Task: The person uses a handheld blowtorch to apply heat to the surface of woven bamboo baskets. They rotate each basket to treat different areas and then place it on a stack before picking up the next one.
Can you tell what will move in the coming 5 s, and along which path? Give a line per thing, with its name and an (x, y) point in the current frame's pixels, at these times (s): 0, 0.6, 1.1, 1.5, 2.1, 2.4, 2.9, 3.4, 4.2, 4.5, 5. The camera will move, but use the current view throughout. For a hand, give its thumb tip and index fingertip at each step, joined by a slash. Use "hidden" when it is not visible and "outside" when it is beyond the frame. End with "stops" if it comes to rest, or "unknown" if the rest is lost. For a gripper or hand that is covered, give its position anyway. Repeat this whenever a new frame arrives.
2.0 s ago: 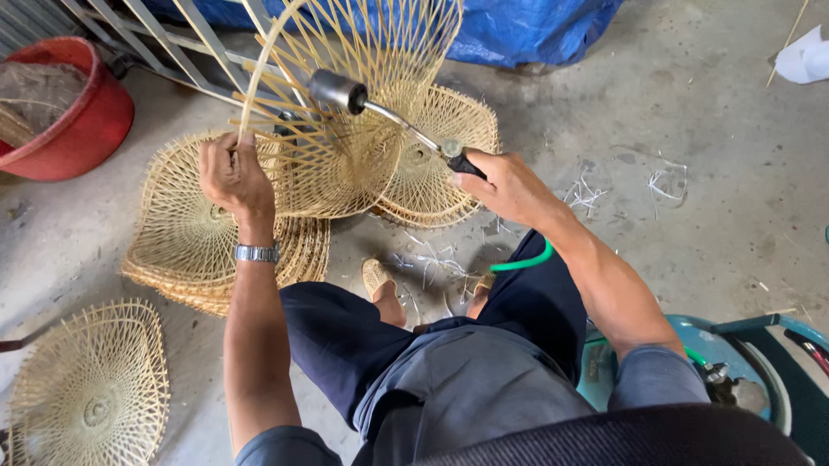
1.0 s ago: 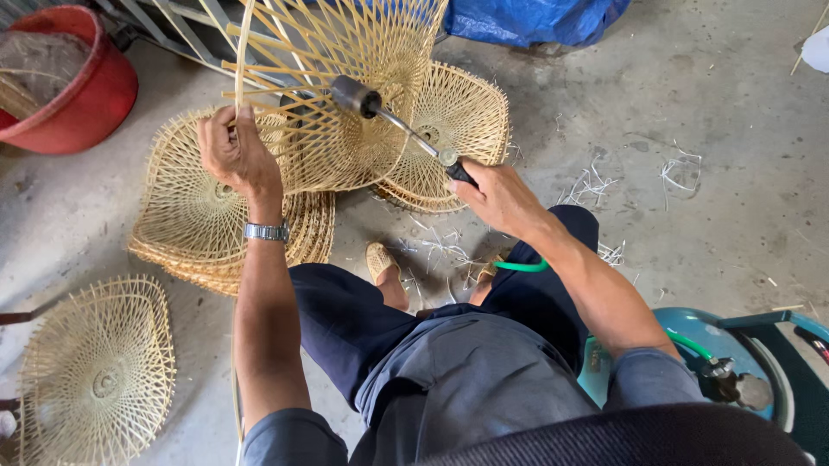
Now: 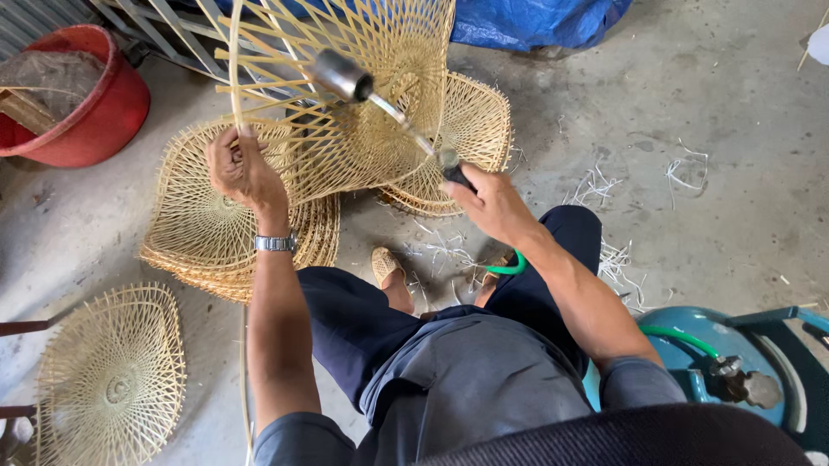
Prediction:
woven bamboo basket: (347, 78) (347, 87) (329, 87) (321, 94) (322, 96) (321, 92) (309, 84) (302, 78) (288, 76) (298, 72) (308, 72)
gas blowtorch with green hose: (412, 128) (390, 153) (384, 177) (392, 188) (391, 176) (419, 159) (432, 133) (439, 115) (426, 127) (444, 103) (457, 101)
left hand: (245, 127)/(244, 125) (243, 139)/(244, 137) (243, 144)/(247, 146) (222, 149)/(225, 147) (217, 147)/(221, 143) (215, 146)/(217, 141) (203, 142)/(207, 139) (187, 156)/(191, 156) (173, 149)/(180, 149) (177, 140)/(185, 138) (173, 139)/(180, 138)
right hand: (445, 185)/(456, 188) (432, 205)/(455, 206) (428, 228)/(433, 226) (437, 234)/(441, 233) (431, 230)/(428, 225) (450, 217)/(450, 220) (454, 196)/(454, 199) (456, 169)/(458, 184) (447, 187)/(440, 188) (458, 165)/(448, 157) (471, 163)/(459, 152)

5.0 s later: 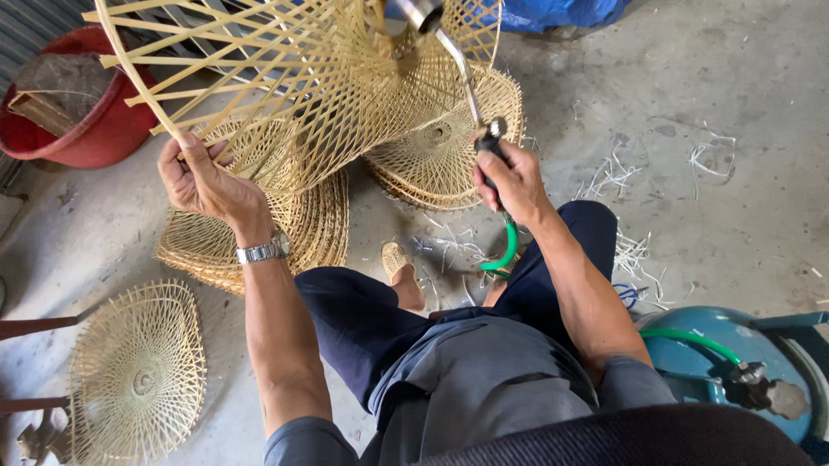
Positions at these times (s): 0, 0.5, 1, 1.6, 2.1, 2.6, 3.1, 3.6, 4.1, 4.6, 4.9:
woven bamboo basket: (313, 65) (310, 47) (260, 50) (234, 36) (252, 28) (248, 34) (276, 33) (294, 44) (302, 56) (318, 62) (307, 66)
gas blowtorch with green hose: (469, 91) (420, 149) (416, 169) (434, 142) (431, 138) (424, 140) (374, 172) (385, 96) (430, 128) (418, 122) (459, 148)
left hand: (179, 140)/(187, 138) (177, 119)/(184, 116) (124, 93)/(134, 87) (88, 101)/(92, 91) (103, 101)/(111, 96) (105, 111)/(118, 108) (152, 115)/(166, 112) (187, 132)/(196, 129) (209, 133)/(217, 131) (226, 144)/(230, 141) (194, 143)/(202, 138)
right hand: (484, 157)/(472, 145) (459, 210)/(460, 224) (456, 224)/(461, 236) (465, 209)/(466, 213) (462, 211)/(466, 211) (457, 213)/(462, 215) (424, 233)/(420, 219) (420, 179)/(425, 175) (451, 200)/(456, 201) (444, 196)/(452, 197) (474, 216)/(481, 227)

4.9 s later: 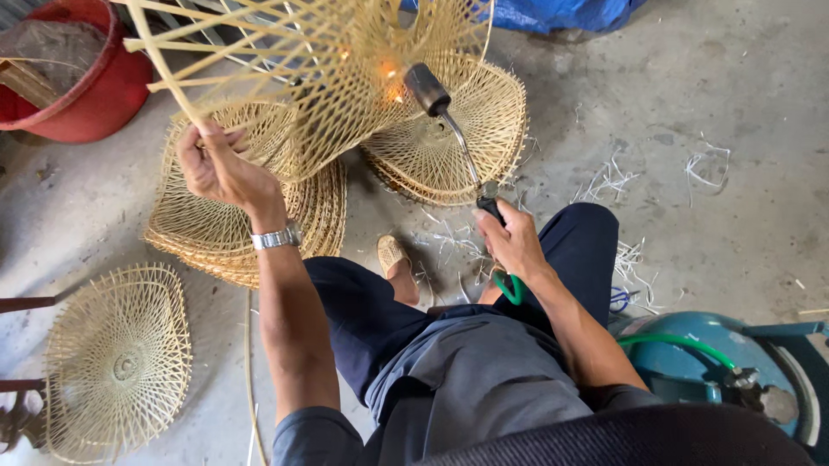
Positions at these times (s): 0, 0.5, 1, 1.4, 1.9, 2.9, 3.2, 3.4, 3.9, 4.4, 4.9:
woven bamboo basket: (317, 58) (268, 36) (258, 16) (259, 18) (242, 22) (247, 45) (239, 43) (239, 45) (239, 50) (241, 54) (235, 58)
gas blowtorch with green hose: (464, 148) (464, 146) (476, 152) (506, 131) (444, 151) (453, 121) (449, 125) (433, 131) (431, 131) (462, 132) (454, 155)
left hand: (200, 129)/(208, 125) (93, 102)/(108, 105) (59, 90)/(68, 91) (48, 85)/(58, 91) (52, 84)/(63, 89) (71, 113)/(77, 117) (72, 115)/(78, 120) (74, 117)/(84, 123) (70, 118)/(80, 124) (54, 132)/(69, 140) (32, 132)/(48, 146)
right hand: (476, 215)/(483, 227) (481, 216)/(484, 224) (489, 215)/(488, 217) (507, 200)/(507, 213) (464, 206)/(470, 213) (469, 183)/(469, 191) (461, 187)/(463, 194) (451, 191)/(457, 199) (456, 191)/(452, 185) (475, 188)/(477, 199) (471, 206)/(473, 213)

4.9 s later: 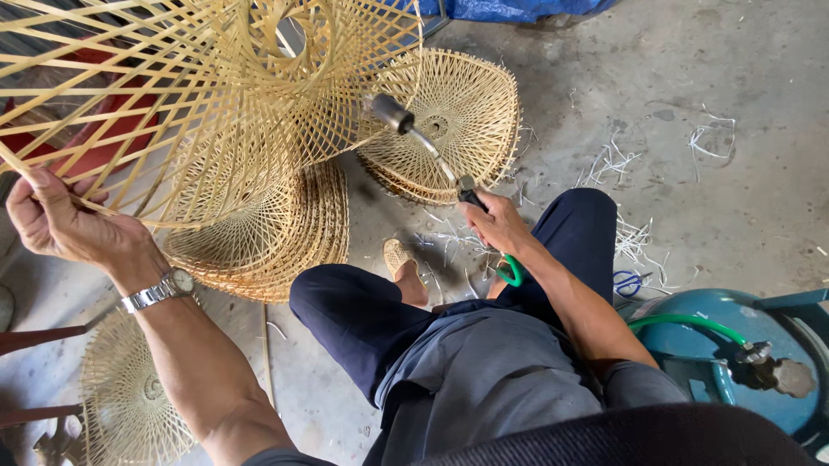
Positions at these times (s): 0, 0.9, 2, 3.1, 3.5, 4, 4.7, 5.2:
woven bamboo basket: (218, 84) (228, 84) (244, 81) (228, 89) (212, 77) (204, 78) (212, 85) (218, 90)
gas blowtorch with green hose: (440, 158) (453, 150) (435, 149) (447, 143) (477, 141) (485, 141) (471, 128) (481, 110)
left hand: (30, 176)/(46, 187) (36, 169)/(50, 179) (78, 167)/(86, 173) (25, 178)/(38, 186) (3, 185)/(26, 209) outside outside/(4, 221) (5, 207)/(12, 230)
right hand: (462, 207)/(465, 214) (472, 203)/(462, 200) (470, 211)/(472, 224) (474, 202)/(480, 216) (488, 195)/(488, 208) (493, 192)/(492, 204) (487, 178)/(489, 190) (496, 164)/(497, 177)

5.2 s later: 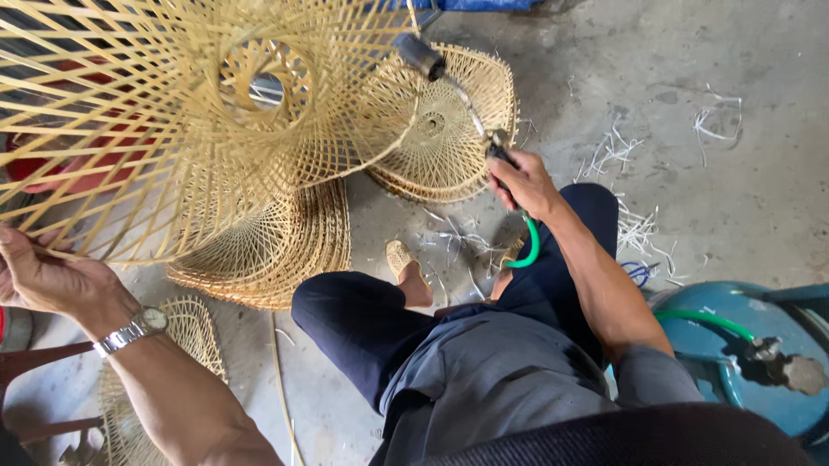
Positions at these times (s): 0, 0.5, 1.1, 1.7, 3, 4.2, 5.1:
woven bamboo basket: (205, 104) (214, 108) (229, 109) (237, 113) (230, 107) (236, 118) (241, 119)
gas blowtorch with green hose: (471, 109) (485, 89) (487, 98) (480, 117) (501, 42) (514, 31) (518, 13)
left hand: outside/(9, 257) (12, 229)/(27, 247) (33, 233)/(46, 256) (45, 235)/(54, 245) (49, 233)/(56, 241) (52, 240)/(62, 250) (63, 239)/(66, 245)
right hand: (490, 163)/(491, 177) (500, 140)/(502, 153) (512, 150)/(513, 165) (511, 170)/(520, 186) (523, 104)/(531, 121) (520, 74)/(528, 93) (533, 61)/(523, 60)

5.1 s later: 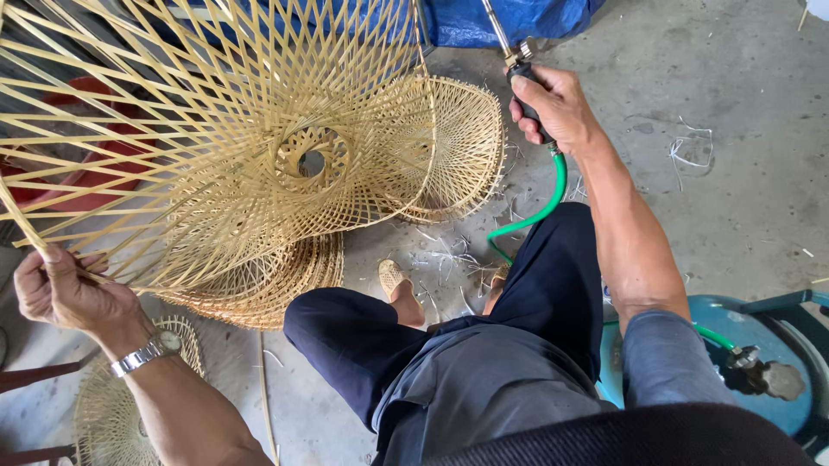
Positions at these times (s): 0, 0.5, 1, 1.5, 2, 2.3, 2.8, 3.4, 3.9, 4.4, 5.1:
woven bamboo basket: (236, 135) (247, 130) (245, 129) (240, 125) (239, 115) (241, 114) (248, 114) (244, 117) (253, 125) (255, 125) (267, 119)
gas blowtorch with green hose: (503, 39) (486, 32) (488, 47) (463, 122) (459, 124) (462, 103) (460, 70) (438, 144) (432, 181) (430, 183) (467, 58)
left hand: (52, 253)/(54, 260) (77, 238)/(79, 244) (78, 230)/(83, 239) (68, 225)/(76, 234) (70, 215)/(79, 224) (74, 212)/(85, 224) (86, 218)/(93, 226) (86, 214)/(95, 220) (95, 216)/(99, 219) (98, 209)/(103, 213) (105, 185)/(110, 187)
right hand: (517, 82)/(508, 81) (501, 80)/(499, 90) (503, 104)/(506, 115) (497, 173)/(503, 183) (487, 176)/(490, 187) (484, 165)/(489, 172) (483, 122)/(486, 126) (475, 197)/(482, 202) (468, 223)/(474, 224) (468, 232)/(476, 231) (478, 122)/(487, 137)

